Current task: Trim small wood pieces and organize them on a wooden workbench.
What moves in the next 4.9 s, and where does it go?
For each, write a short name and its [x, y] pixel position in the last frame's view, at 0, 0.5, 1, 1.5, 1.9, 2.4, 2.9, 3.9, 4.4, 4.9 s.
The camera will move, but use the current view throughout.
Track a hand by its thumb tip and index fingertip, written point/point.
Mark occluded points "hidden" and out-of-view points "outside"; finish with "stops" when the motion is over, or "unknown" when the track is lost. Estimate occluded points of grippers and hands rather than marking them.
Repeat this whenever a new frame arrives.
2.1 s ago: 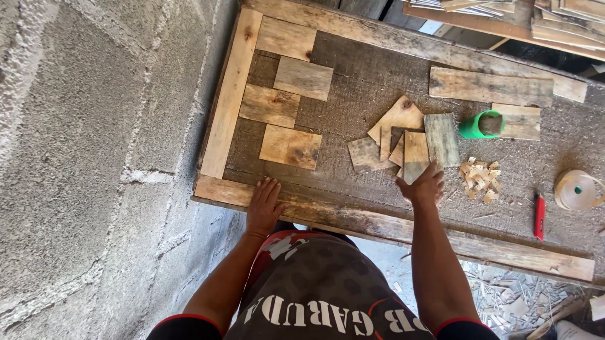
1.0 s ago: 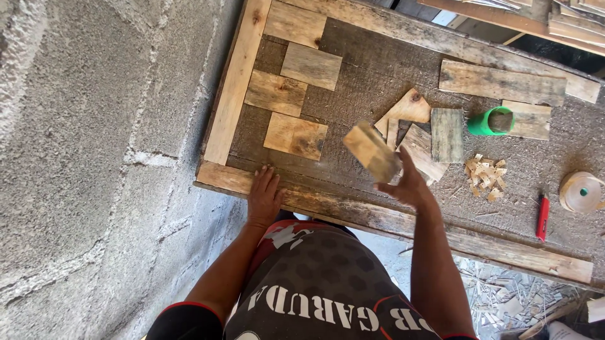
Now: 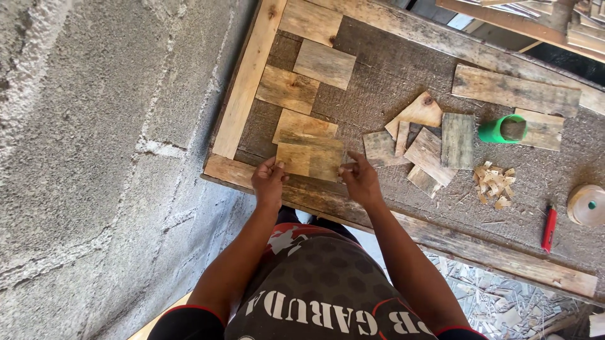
tan and olive two-tone wood tile: [311, 156] [346, 138] [362, 123] [362, 128] [368, 87] [363, 51] [358, 50] [356, 40] stops
left hand: [281, 163]/[279, 158] [315, 147]/[312, 141] [325, 125]/[324, 118] [364, 93]/[377, 84] [328, 52]/[335, 43] [316, 63]/[323, 46] [317, 62]/[322, 45] [315, 67]/[325, 49] stops
right hand: [340, 171]/[352, 150] [377, 153]/[377, 149] [408, 131]/[404, 124] [392, 103]/[389, 95] [400, 84]/[402, 82] [385, 63]/[388, 63] [380, 59]/[383, 59] [376, 50]/[380, 49] [374, 51]/[380, 56] [367, 57]/[388, 35]

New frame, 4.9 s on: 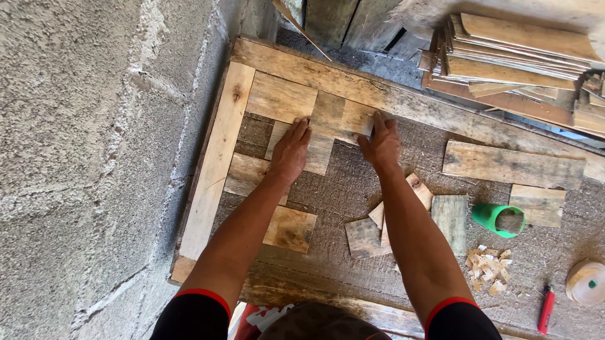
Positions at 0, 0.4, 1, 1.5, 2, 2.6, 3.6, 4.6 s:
dark-stained wood tile with a light end: [403, 222] [403, 222] [403, 222] [403, 222] [403, 222] [403, 222] [403, 222] [410, 234]
left hand: [300, 144]/[308, 127] [297, 142]/[310, 126] [295, 144]/[309, 128] [275, 147]/[276, 135] [274, 148]/[273, 134] [274, 150]/[273, 135] [298, 194]/[282, 167] [317, 215]/[304, 192]
right hand: [356, 137]/[379, 111] [352, 141]/[378, 111] [351, 144]/[379, 111] [339, 160]/[339, 155] [330, 161]/[333, 159] [328, 163]/[331, 162] [350, 206]/[353, 193] [401, 243]/[422, 210]

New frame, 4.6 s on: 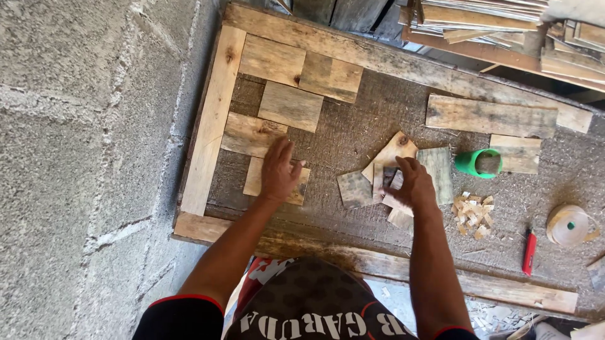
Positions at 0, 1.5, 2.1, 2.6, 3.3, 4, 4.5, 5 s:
dark-stained wood tile with a light end: [393, 179] [367, 180] [325, 149] [322, 144] stops
left hand: [303, 161]/[290, 140] [341, 185]/[343, 180] [291, 156]/[292, 149] [309, 189]/[281, 162] [310, 198]/[281, 161] [307, 186]/[282, 153] stops
right hand: [385, 187]/[403, 155] [352, 204]/[368, 153] [354, 157]/[354, 156] [348, 149]/[349, 149] [348, 150]/[349, 150] [345, 153]/[347, 153] stops

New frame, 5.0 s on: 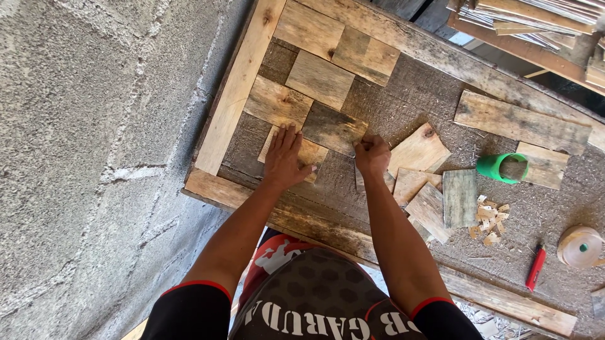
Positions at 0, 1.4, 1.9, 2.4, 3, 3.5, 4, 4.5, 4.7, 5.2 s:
left hand: [313, 167]/[297, 131] [265, 117]/[243, 93] [268, 115]/[244, 93] [270, 115]/[244, 93] [269, 116]/[247, 93] [267, 115]/[247, 92] [288, 116]/[279, 88] [298, 125]/[292, 104] stops
right hand: [356, 143]/[364, 141] [312, 125]/[318, 107] [312, 97]/[318, 98] [314, 98]/[319, 97] [315, 95]/[317, 96] [336, 134]/[346, 113] [335, 156]/[350, 121] stops

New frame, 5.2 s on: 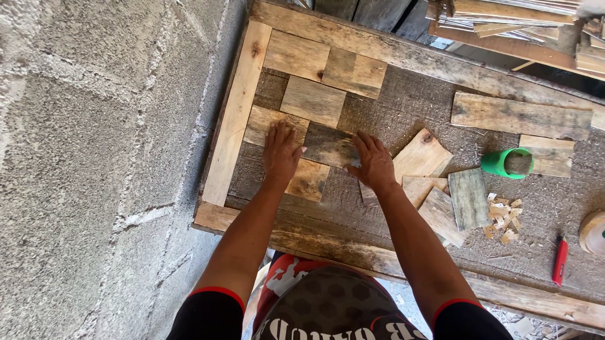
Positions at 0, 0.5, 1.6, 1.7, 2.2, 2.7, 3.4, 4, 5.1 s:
pale wood tile with two knots: [420, 159] [420, 159] [420, 159] [420, 159] [419, 168] [423, 169] [393, 126] [372, 120] [372, 122]
left hand: [303, 147]/[293, 128] [304, 147]/[293, 127] [353, 212]/[349, 202] [362, 215]/[357, 202] [388, 236]/[374, 208] [383, 226]/[372, 198] [330, 151]/[334, 126] [328, 147]/[335, 126] [327, 146]/[336, 128]
right hand: [346, 169]/[356, 135] [345, 172]/[357, 135] [411, 179]/[419, 170] [415, 175]/[432, 163] [419, 180]/[445, 142] [436, 166]/[454, 151] [423, 131]/[425, 132] [398, 125]/[400, 127] [395, 130]/[402, 127]

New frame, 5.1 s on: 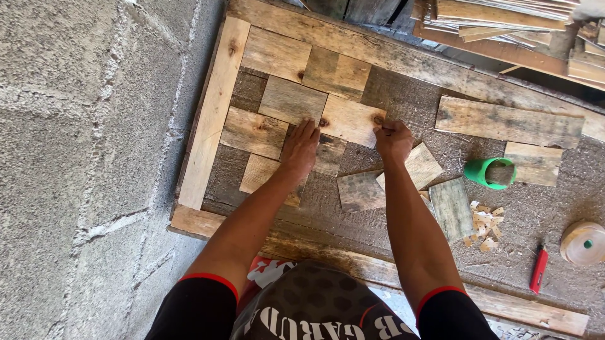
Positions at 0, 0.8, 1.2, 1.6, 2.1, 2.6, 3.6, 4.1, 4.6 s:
beige wood tile with gray smudges: [362, 191] [362, 191] [362, 191] [362, 191] [362, 191] [365, 191] [342, 212] [327, 196] [330, 188]
left hand: [306, 145]/[316, 127] [308, 142]/[317, 127] [312, 146]/[316, 130] [314, 142]/[307, 117] [281, 204]/[273, 186] [285, 206]/[278, 187] [288, 211]/[273, 185] [287, 207]/[276, 185] [273, 201]/[275, 184]
right hand: [377, 129]/[385, 126] [377, 131]/[385, 126] [376, 133]/[385, 125] [375, 155]/[383, 139] [376, 210]/[370, 169] [376, 216]/[369, 173] [347, 232]/[340, 193] [318, 221]/[340, 181] [325, 218]/[337, 172]

